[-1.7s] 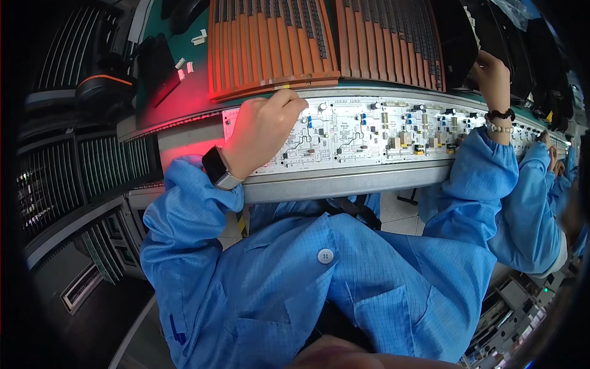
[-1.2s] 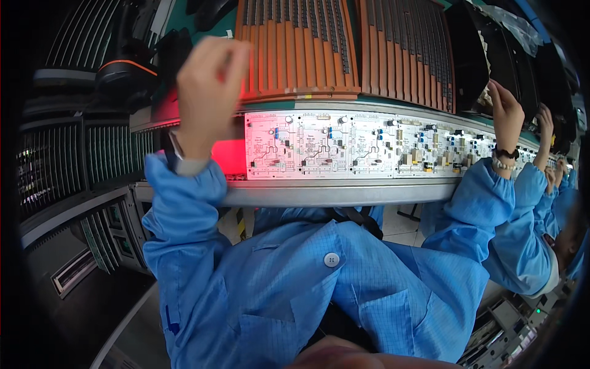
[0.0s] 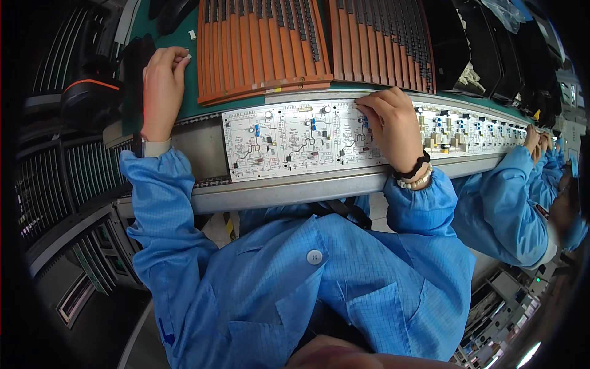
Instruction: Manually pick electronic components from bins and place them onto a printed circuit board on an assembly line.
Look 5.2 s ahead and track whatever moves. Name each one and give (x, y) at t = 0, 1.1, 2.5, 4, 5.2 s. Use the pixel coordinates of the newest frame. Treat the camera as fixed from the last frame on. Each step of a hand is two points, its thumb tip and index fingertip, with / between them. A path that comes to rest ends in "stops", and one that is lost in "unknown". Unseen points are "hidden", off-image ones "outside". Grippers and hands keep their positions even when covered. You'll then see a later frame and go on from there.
white circuit board panel with green underside: hidden hidden (92, 252) (162, 244) (137, 141)
small white connector: (188, 56) (263, 114) hidden hidden hidden
left hand: (185, 59)/(184, 54) (252, 126)/(260, 111) (94, 244)/(88, 250) (189, 283)/(142, 249) (112, 215)/(127, 187)
right hand: (366, 109)/(362, 102) (349, 136)/(344, 127) (299, 159)/(291, 158) (293, 183)/(288, 178) (180, 108)/(175, 118)

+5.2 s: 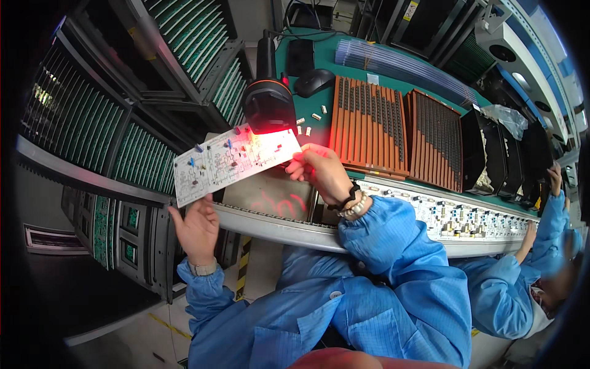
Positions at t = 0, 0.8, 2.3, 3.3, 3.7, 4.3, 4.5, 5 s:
white circuit board panel with green underside: (237, 159) (262, 143) (287, 200) (299, 200) (314, 200) stops
left hand: (168, 204)/(201, 190) (192, 168)/(209, 161) (218, 200)/(222, 193) (238, 202)/(234, 199) (264, 183)/(259, 174) (367, 140)/(373, 130) (368, 145)/(370, 139) (374, 147)/(373, 141)
right hand: (298, 153)/(291, 158) (330, 153)/(329, 157) (341, 238)/(349, 246) (343, 232)/(354, 236) (352, 244)/(359, 243) (445, 201)/(448, 194) (452, 194)/(453, 185) (451, 195)/(452, 191)

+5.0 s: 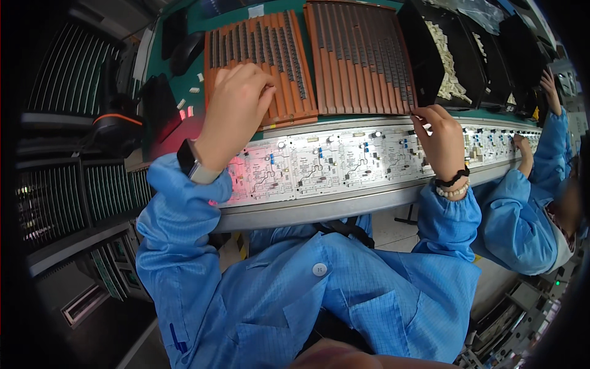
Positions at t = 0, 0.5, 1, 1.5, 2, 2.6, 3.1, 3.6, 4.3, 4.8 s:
small black chip: (275, 88) (276, 171) (275, 173) (279, 173) (289, 165) (294, 166) (299, 162) (301, 163) stops
small black component: (412, 113) (346, 163) (325, 172) (323, 173) (323, 176) (321, 176) (322, 175) (323, 172) (326, 166) (329, 164)
left hand: (271, 92)/(267, 85) (273, 180)/(273, 172) (271, 178)/(271, 173) (273, 181)/(275, 174) (287, 171)/(287, 164) (293, 172)/(292, 165) (296, 170)/(296, 165) (299, 168)/(297, 166) (292, 186)/(299, 166) (295, 193)/(307, 164)
right hand: (416, 117)/(416, 111) (354, 167)/(352, 158) (330, 178)/(330, 168) (329, 179)/(330, 170) (329, 181)/(329, 172) (326, 181)/(327, 172) (328, 180)/(329, 172) (327, 176)/(328, 169) (330, 169)/(331, 162) (334, 169)/(335, 162)

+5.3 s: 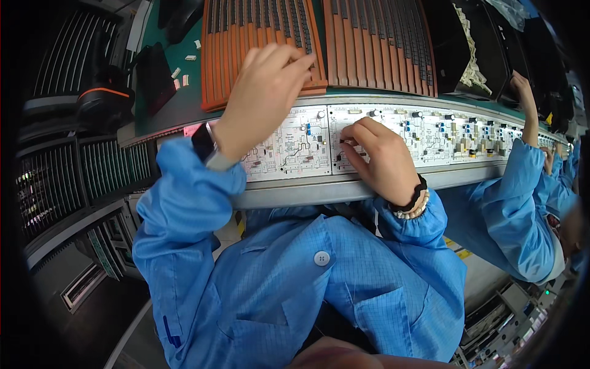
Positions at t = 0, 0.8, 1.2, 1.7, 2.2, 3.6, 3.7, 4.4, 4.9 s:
small black component: (343, 141) (281, 162) (281, 166) (280, 167) (281, 164) (291, 163) (291, 163) (291, 163) hidden
small black chip: hidden hidden (323, 67) (273, 138) (272, 145) hidden hidden (287, 142) hidden
small black component: hidden hidden hidden hidden hidden hidden (416, 81) (417, 95) (261, 171)
left hand: (304, 75)/(311, 59) (304, 79)/(314, 69) (312, 71)/(313, 60) (261, 148)/(264, 138) (265, 150)/(266, 142) (273, 167)/(273, 157) (274, 171)/(273, 161) (293, 76)/(296, 66) (275, 82)/(271, 75)
right hand: (349, 147)/(348, 138) (298, 167)/(295, 156) (300, 164)/(301, 159) (302, 183)/(298, 167) (303, 183)/(295, 161) (425, 97)/(424, 80) (421, 94)/(421, 78) (422, 99)/(425, 94) (271, 178)/(270, 167)

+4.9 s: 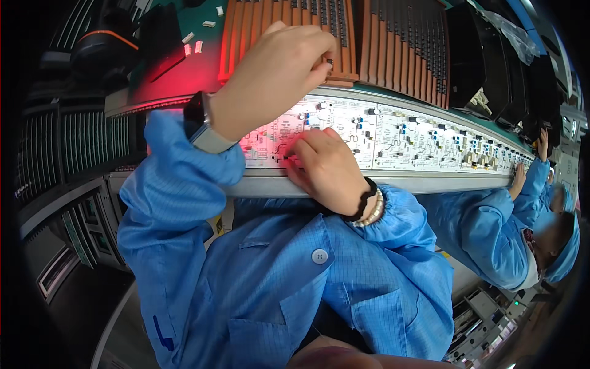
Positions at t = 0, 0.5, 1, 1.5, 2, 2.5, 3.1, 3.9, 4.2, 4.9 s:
small black component: (289, 157) (279, 151) (276, 156) (279, 155) (281, 156) (295, 150) (295, 150) (295, 150) hidden hidden
small black chip: (330, 63) (251, 104) (247, 130) (266, 130) (267, 132) hidden hidden hidden hidden hidden
small black component: hidden hidden hidden hidden hidden hidden (440, 97) (311, 151) (249, 152) (252, 153)
left hand: (327, 65)/(324, 57) (247, 113)/(245, 101) (243, 138)/(242, 127) (262, 136)/(263, 127) (263, 137)/(264, 131) (265, 163)/(264, 151) (267, 150)/(270, 135) (203, 52)/(201, 45) (202, 50)/(206, 37) (199, 54)/(202, 45)
right hand: (291, 167)/(294, 154) (288, 156)/(290, 147) (293, 178)/(289, 160) (295, 179)/(288, 155) (294, 179)/(292, 164) (389, 136)/(389, 104) (442, 103)/(443, 93) (320, 156)/(314, 143) (256, 158)/(253, 149) (260, 158)/(255, 149)

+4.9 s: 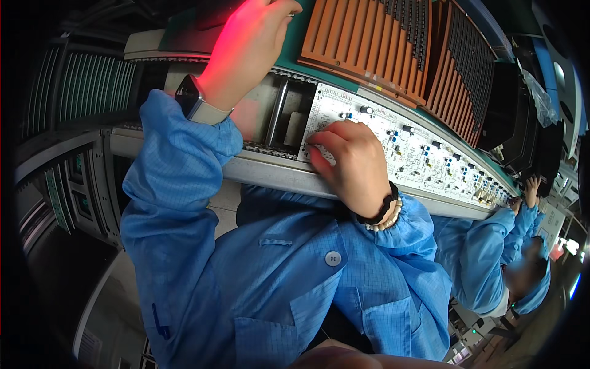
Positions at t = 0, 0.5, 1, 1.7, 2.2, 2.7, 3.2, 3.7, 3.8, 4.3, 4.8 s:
small white connector: hidden hidden hidden (408, 122) (411, 126) (422, 132) stops
small white connector: hidden hidden hidden hidden hidden (508, 155) (457, 156) (444, 148) (442, 150) (436, 152) (433, 146)
small white connector: hidden hidden hidden hidden hidden hidden outside outside (314, 4) (361, 108) (366, 109)
left hand: (289, 18)/(297, 10) (288, 19)/(296, 10) (286, 18)/(294, 10) (384, 121)/(393, 111) (391, 126)/(395, 119) (389, 98)/(396, 87) outside outside (311, 7)/outside (356, 112)/(359, 104) (351, 114)/(362, 108)
right hand: (317, 152)/(315, 142) (322, 153)/(318, 142) (323, 154)/(321, 144) (519, 155)/(525, 149) (492, 128)/(494, 122) (512, 155)/(517, 149) (459, 162)/(463, 152) (442, 153)/(446, 140) (440, 155)/(444, 143) (433, 158)/(437, 144) (438, 149)/(440, 145)

